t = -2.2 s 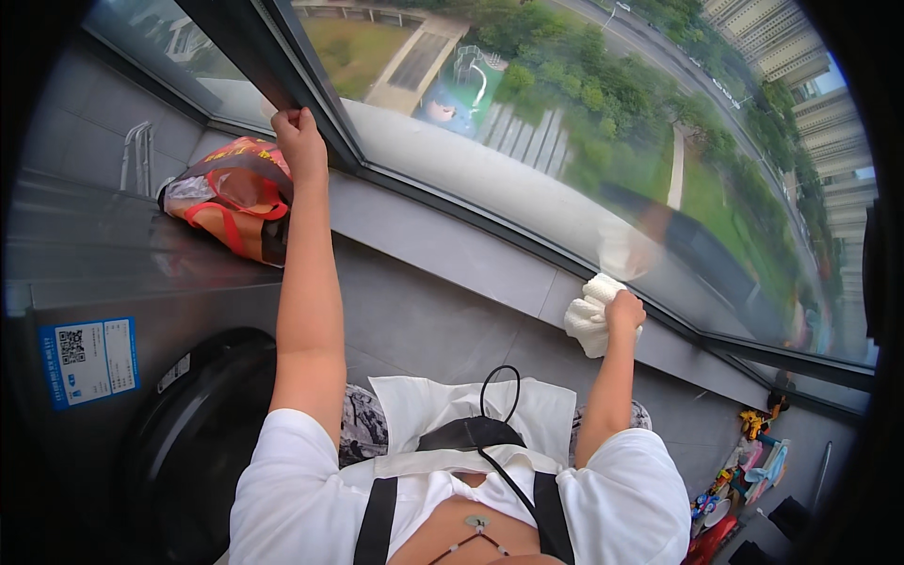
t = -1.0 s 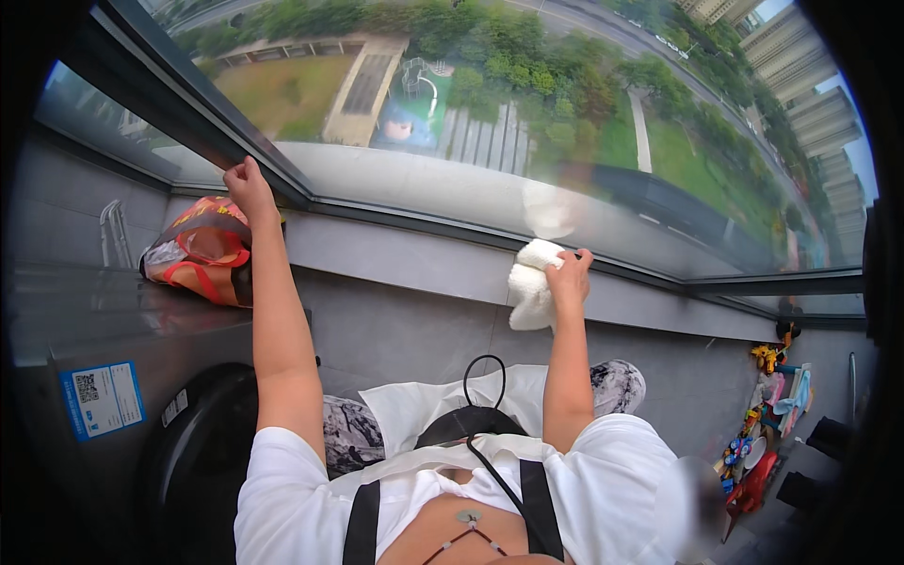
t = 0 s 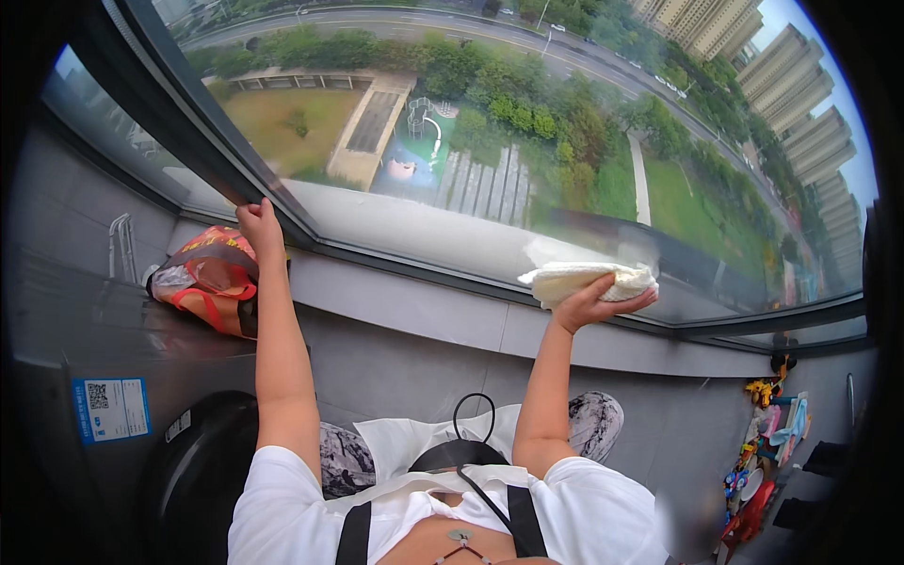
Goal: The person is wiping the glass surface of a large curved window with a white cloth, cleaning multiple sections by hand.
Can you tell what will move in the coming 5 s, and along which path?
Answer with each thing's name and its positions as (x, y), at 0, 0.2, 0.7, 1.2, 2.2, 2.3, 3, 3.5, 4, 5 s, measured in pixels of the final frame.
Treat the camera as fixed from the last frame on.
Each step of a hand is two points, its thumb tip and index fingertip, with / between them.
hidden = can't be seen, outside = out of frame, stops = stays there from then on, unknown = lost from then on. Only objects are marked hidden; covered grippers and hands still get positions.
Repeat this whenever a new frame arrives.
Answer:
white cleaning cloth: (582, 282) (556, 268) (380, 167) (603, 243) (387, 208) (376, 224) (420, 293) (510, 323) (362, 292) (467, 307)
left hand: (262, 197)/(257, 209) (268, 199)/(261, 209) (269, 198)/(260, 205) (225, 168)/(221, 183) (241, 176)/(240, 180) (251, 202)/(250, 202) (314, 287)/(316, 284) (317, 299)/(323, 295) (321, 304)/(326, 299) (392, 330)/(391, 321)
right hand: (614, 275)/(653, 288) (540, 244)/(596, 247) (296, 180)/(271, 136) (608, 237)/(627, 217) (344, 230)/(321, 218) (335, 250)/(317, 242) (402, 290)/(386, 278) (509, 311)/(507, 290) (353, 314)/(342, 309) (439, 326)/(425, 306)

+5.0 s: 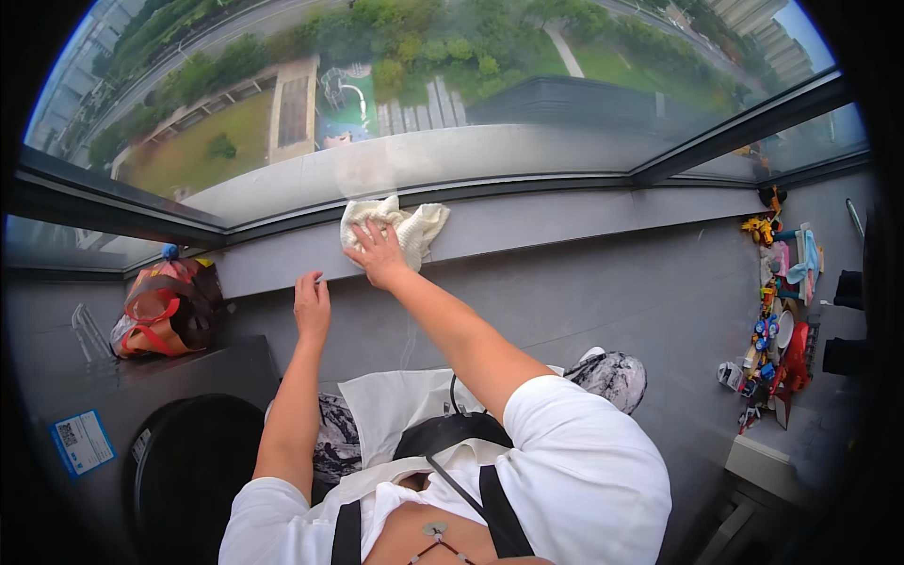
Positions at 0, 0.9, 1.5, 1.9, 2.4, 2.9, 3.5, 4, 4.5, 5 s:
white cleaning cloth: (393, 230) (658, 225) (608, 218) (606, 217) (598, 231) (597, 231) (610, 218) (694, 214) (663, 209) (662, 210)
left hand: (322, 282)/(320, 274) (503, 243)/(501, 232) (566, 231)/(563, 215) (547, 237)/(541, 220) (534, 251)/(527, 231) (526, 251)/(520, 230) (562, 246)/(555, 226) (607, 254)/(599, 234) (632, 240)/(624, 217) (634, 238)/(628, 219)
right hand: (372, 259)/(350, 245) (646, 214)/(642, 201) (591, 224)/(582, 213) (591, 228)/(578, 213) (581, 248)/(572, 229) (582, 237)/(573, 220) (598, 224)/(588, 217) (689, 212)/(684, 199) (656, 216)/(646, 207) (653, 218)/(644, 209)

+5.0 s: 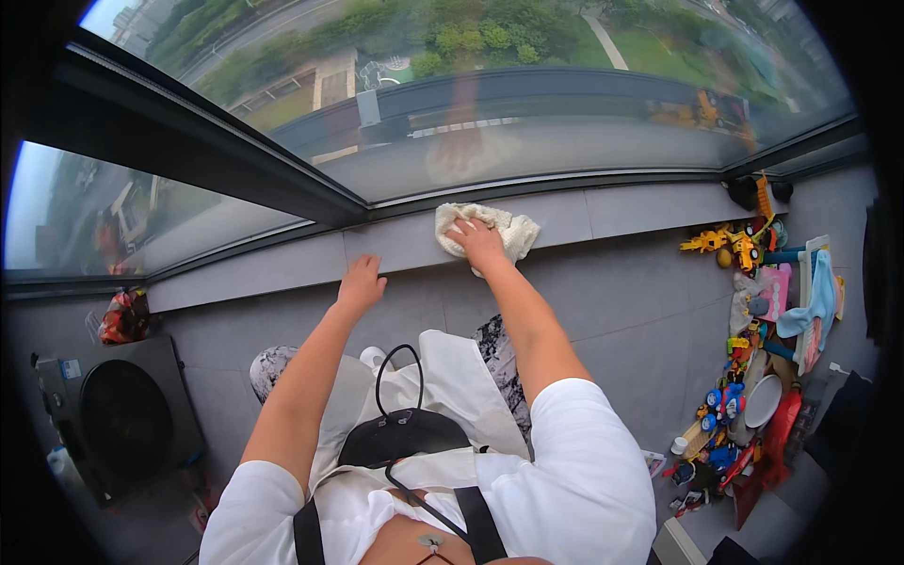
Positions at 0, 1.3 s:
left hand: (382, 281)/(377, 258) (423, 264)/(422, 242)

